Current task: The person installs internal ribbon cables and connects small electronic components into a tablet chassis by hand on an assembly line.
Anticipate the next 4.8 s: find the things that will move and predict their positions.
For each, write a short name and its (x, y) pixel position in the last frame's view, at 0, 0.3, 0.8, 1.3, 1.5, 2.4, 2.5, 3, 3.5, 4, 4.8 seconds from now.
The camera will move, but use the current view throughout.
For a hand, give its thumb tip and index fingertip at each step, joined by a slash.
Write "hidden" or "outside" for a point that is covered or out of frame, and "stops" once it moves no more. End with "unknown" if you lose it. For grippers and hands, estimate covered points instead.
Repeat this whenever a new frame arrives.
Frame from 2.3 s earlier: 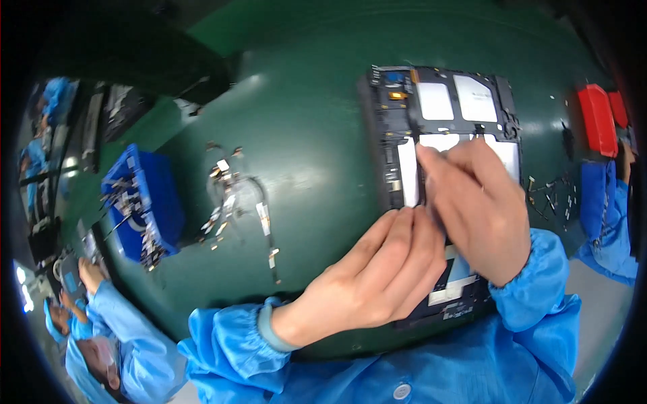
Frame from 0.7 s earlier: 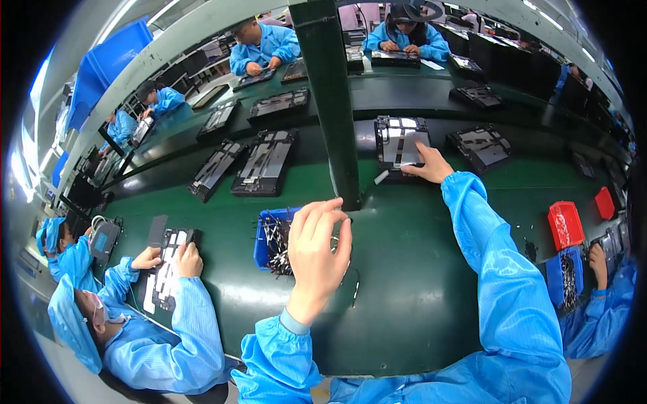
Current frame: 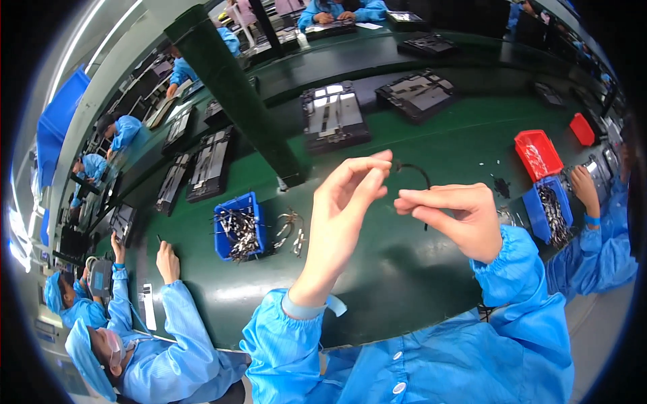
open black tablet chassis: (417, 95) (417, 95) (417, 95) (417, 95) (417, 95) (396, 109) (401, 124) (435, 234) stops
thin black ribbon cable: (423, 177) (474, 210) (501, 216) (482, 226) (458, 191) (390, 115) (411, 138) (431, 283) (423, 266) (416, 241) (417, 228)
left hand: (381, 176)/(390, 169) (461, 259)/(470, 239) (480, 257)/(494, 236) (493, 251)/(496, 244) (516, 228)/(524, 222) (397, 121)/(401, 121) (421, 152)/(427, 154) (429, 307)/(438, 302) (418, 294)/(421, 281) (393, 273)/(401, 252) (417, 267)/(419, 255)
right hand: (415, 220)/(399, 198) (460, 247)/(452, 213) (496, 240)/(487, 218) (503, 243)/(506, 231) (536, 200)/(533, 195) (430, 95)/(436, 89) (431, 96)/(428, 89) (466, 221)/(448, 204) (432, 261)/(420, 254) (423, 234)/(411, 221) (424, 220)/(417, 217)

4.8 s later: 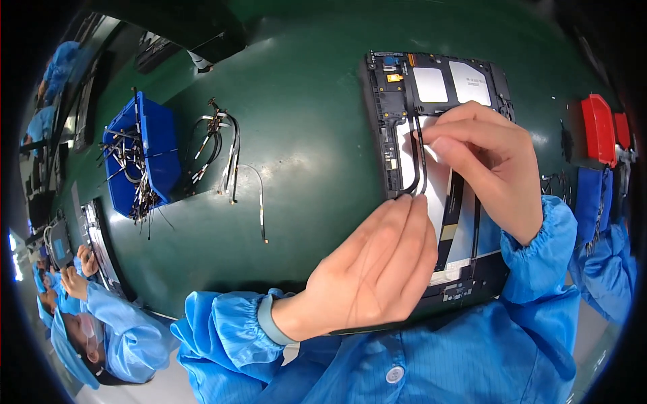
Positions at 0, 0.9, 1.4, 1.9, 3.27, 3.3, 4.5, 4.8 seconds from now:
open black tablet chassis: (445, 177) (448, 172) (467, 68) outside outside stops
ribbon cable with gold connector: hidden hidden (529, 182) (527, 170) (471, 186) (471, 186) (476, 190) (482, 192)
left hand: (407, 239)/(415, 219) (411, 245)/(417, 215) (425, 150)/(458, 99) outside (454, 212)/(481, 195) (454, 213)/(481, 196) (463, 228)/(480, 215) (470, 226)/(483, 214)
right hand: (439, 151)/(426, 141) (444, 149)/(447, 93) (534, 203)/(544, 181) (512, 188)/(520, 175) (558, 153)/(562, 148) (557, 151)/(561, 146) (552, 109)/(550, 97) (540, 100)/(540, 94)

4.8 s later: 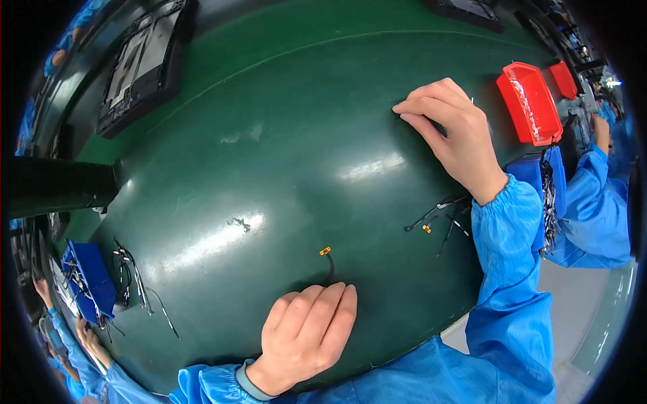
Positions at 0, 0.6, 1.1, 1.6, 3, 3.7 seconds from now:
ribbon cable with gold connector: (332, 272) (327, 267) (324, 266) (314, 265) (180, 308) (180, 308)
tiny black oval component: (396, 111) (349, 218) (349, 218) (332, 256) hidden hidden
ribbon cable with gold connector: (447, 216) hidden hidden hidden (438, 221) (328, 275)
left hand: (334, 305)/(344, 290) (321, 307)/(334, 285) (326, 304)/(337, 285) (329, 301)/(339, 286) (398, 265)/(416, 238) (333, 300)/(352, 285)
right hand: (407, 116)/(405, 108) (385, 228)/(386, 209) (374, 225)/(367, 204) (356, 259)/(342, 242) (458, 240)/(464, 222) (468, 171)/(470, 161)

